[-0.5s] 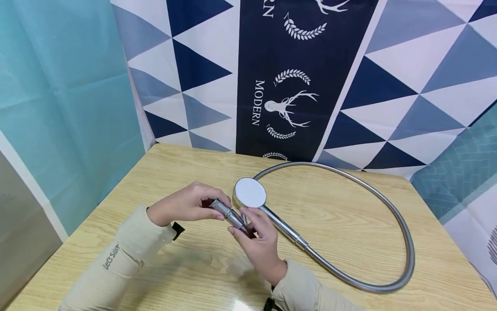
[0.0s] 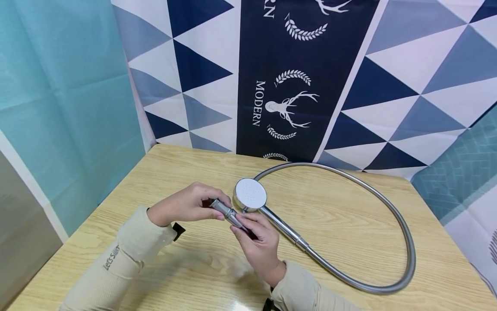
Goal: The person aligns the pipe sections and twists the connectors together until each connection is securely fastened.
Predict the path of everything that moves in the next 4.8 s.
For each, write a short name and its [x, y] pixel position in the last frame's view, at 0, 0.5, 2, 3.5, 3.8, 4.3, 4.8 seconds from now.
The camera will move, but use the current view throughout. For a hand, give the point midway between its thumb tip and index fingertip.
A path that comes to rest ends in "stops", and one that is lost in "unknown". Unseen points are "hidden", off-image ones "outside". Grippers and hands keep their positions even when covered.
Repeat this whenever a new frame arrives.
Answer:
metal shower hose with shower head: [304, 245] [303, 243] [303, 248] [305, 247] [304, 246] [289, 226] [283, 228]
chrome valve fitting: [217, 205] [218, 203] [214, 205] [203, 208] [177, 207] [158, 213] [140, 218]
left hand: [235, 214] [236, 212] [233, 215] [220, 216] [196, 218] [178, 221] [161, 222]
right hand: [241, 221] [243, 218] [238, 220] [227, 229] [227, 253] [215, 218] [226, 223]

